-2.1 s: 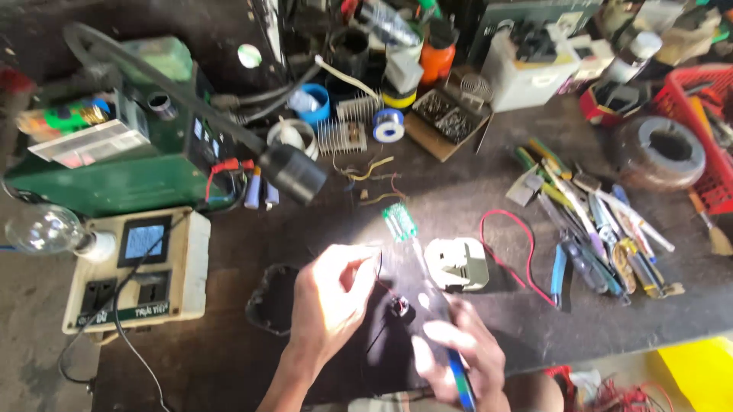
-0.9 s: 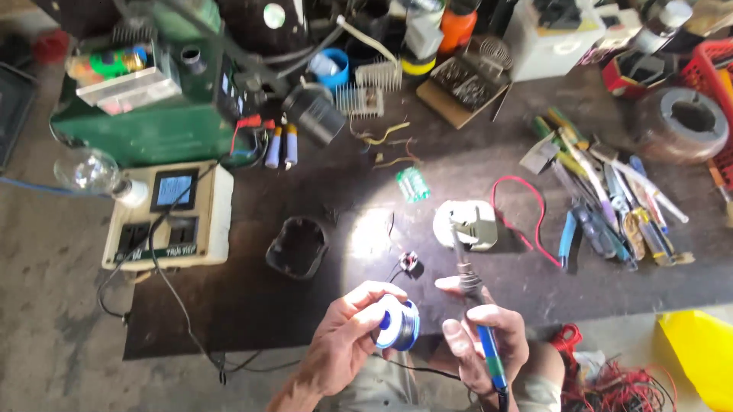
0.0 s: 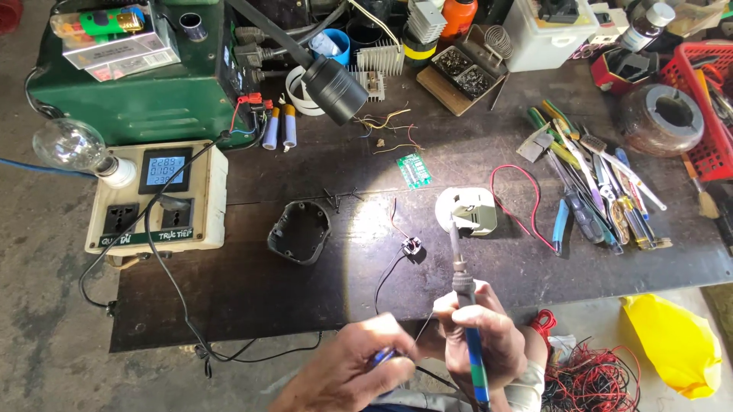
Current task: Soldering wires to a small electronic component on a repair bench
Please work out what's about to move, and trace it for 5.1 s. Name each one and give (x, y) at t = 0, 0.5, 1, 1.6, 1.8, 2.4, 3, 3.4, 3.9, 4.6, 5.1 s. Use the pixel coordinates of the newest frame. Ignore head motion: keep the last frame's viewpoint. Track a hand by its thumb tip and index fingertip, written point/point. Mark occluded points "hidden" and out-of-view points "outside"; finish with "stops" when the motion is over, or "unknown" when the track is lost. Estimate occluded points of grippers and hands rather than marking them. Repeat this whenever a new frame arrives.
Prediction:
blue-handled soldering iron: (468, 315) (463, 291) (472, 275) (461, 270) (461, 268) (494, 278) (487, 274) (486, 275) (481, 279) (476, 284) (473, 285)
blue spool of solder wire: (384, 359) (301, 269) (305, 285) (274, 278) stops
left hand: (407, 361)/(413, 365) (364, 282)/(359, 284) (305, 304)/(319, 277) (409, 286)/(403, 269) (400, 275)/(399, 264) (390, 256)/(389, 260) stops
right hand: (444, 307)/(461, 317) (442, 281)/(455, 293) (448, 265)/(461, 274) (434, 269)/(455, 271) (442, 268)/(456, 266) (474, 270)/(480, 264) (467, 268)/(473, 260) (465, 270)/(472, 261) (459, 275)/(462, 270) (457, 275)/(463, 270) (453, 279)/(459, 270)

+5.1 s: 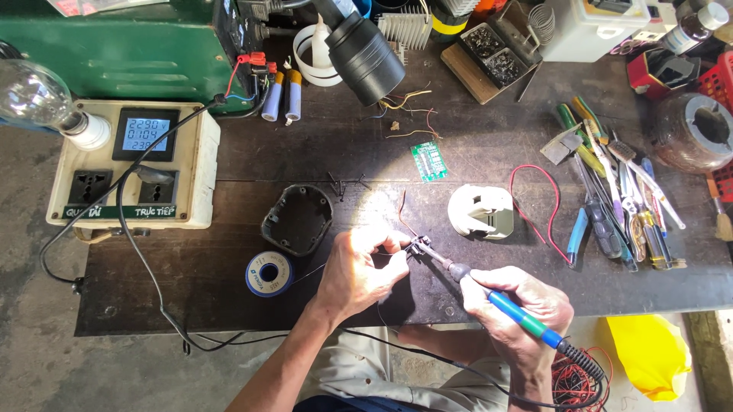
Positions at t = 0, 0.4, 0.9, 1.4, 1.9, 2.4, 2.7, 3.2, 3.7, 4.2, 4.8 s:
left hand: (399, 257)/(392, 259) (398, 257)/(389, 262) (398, 256)/(390, 261) (401, 255)/(394, 258) (398, 251)/(397, 248) (408, 258)/(403, 253) (411, 251)/(408, 254) (408, 250)/(406, 258) stops

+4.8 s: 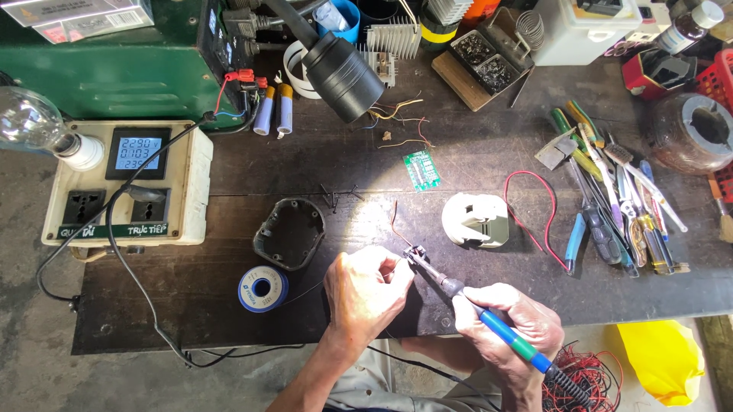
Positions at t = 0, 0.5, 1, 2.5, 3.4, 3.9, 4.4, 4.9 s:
blue-handled soldering iron: (479, 312) (505, 318) (491, 302) stops
right hand: (459, 300)/(468, 297) (489, 300)/(502, 295) (489, 303)/(485, 291) (490, 311)/(489, 296) (489, 311)/(489, 296) (487, 311)/(488, 297) stops

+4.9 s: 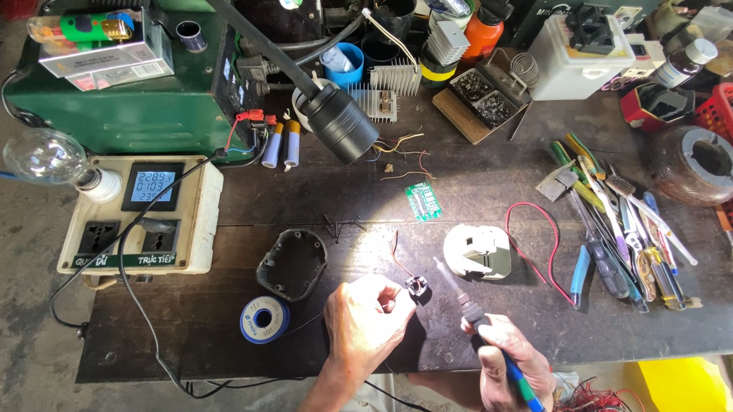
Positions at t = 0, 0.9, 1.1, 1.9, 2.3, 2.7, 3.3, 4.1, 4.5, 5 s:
blue-handled soldering iron: (493, 342) (440, 290) (437, 302) (488, 328) (469, 339) (444, 313) (455, 325) (431, 318) (435, 314) (489, 347)
small black connector with wires: (417, 286) (417, 287) (415, 289) (421, 304) (421, 305) (421, 305) (430, 324) (415, 319) stops
left hand: (403, 294)/(398, 310) (392, 278)/(387, 261) (396, 267)/(403, 260) (416, 332)/(416, 292) (402, 319)/(403, 280) (401, 311)/(396, 307) (403, 331)/(401, 329) (397, 317)/(397, 318) (395, 319)/(396, 318) (394, 319)/(391, 323)
right hand: (486, 352)/(483, 332) (416, 304)/(426, 276) (418, 303)/(422, 283) (459, 331)/(471, 310) (436, 344)/(456, 321) (418, 317)/(432, 296) (423, 346)/(443, 308) (417, 339)/(419, 298) (420, 338)/(423, 296) (434, 392)/(474, 314)

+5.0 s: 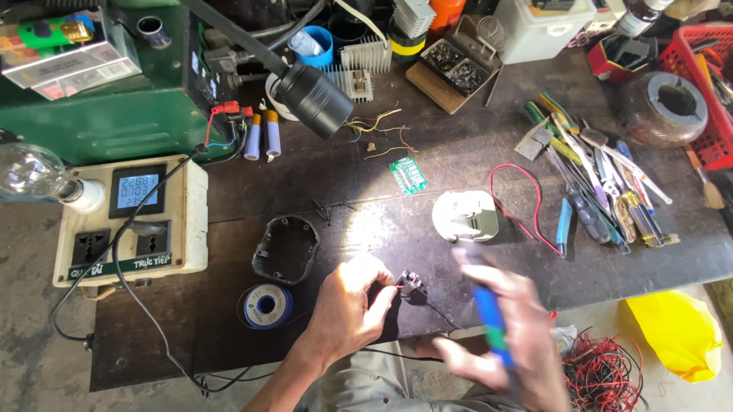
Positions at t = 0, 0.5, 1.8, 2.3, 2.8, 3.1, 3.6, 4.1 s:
blue-handled soldering iron: (483, 298) (547, 368) (508, 336) (489, 308) (510, 324) (453, 292) (471, 302) (469, 320)
small black connector with wires: (409, 283) (406, 282) (409, 281) (404, 284) (388, 288) (414, 291) (393, 271) (392, 249)
left hand: (392, 287)/(389, 290) (391, 290)/(386, 293) (407, 297)/(407, 272) (398, 300)/(399, 271) (380, 299)/(394, 277) (399, 300)/(415, 277) (384, 275)/(401, 259) (430, 301)/(447, 278)
right hand: (437, 346)/(466, 269) (549, 371)/(516, 343) (500, 328)/(499, 315) (475, 323)/(466, 301) (503, 324)/(486, 309) (420, 310)/(437, 280) (444, 301)/(456, 291) (447, 297)/(459, 314)

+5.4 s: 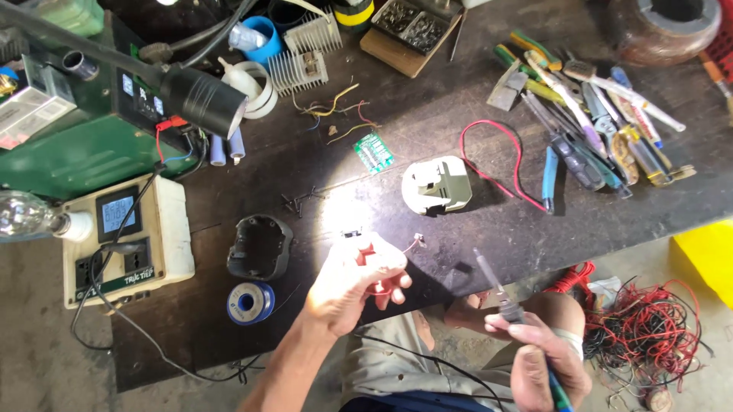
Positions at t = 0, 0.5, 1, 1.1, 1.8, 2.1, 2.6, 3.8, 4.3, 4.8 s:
blue-handled soldering iron: (529, 343) (517, 353) (510, 340) (512, 344) (514, 332) (516, 332) (498, 339) (504, 342) (505, 342) (510, 344)
left hand: (404, 265)/(399, 268) (407, 268)/(410, 270) (413, 281)/(416, 278) (414, 277)/(414, 278) (431, 270)/(434, 273) (429, 270)/(430, 280) (439, 278)/(433, 283) (437, 279)/(434, 283) (439, 280)/(435, 285) (437, 286)/(443, 280)
right hand: (534, 354)/(519, 328) (511, 353)/(511, 331) (496, 330)/(495, 319) (498, 331)/(498, 319) (497, 320)/(502, 308) (499, 321)/(502, 308) (484, 331)/(491, 319) (484, 333)/(489, 323) (487, 332)/(488, 323) (491, 332)/(490, 323)

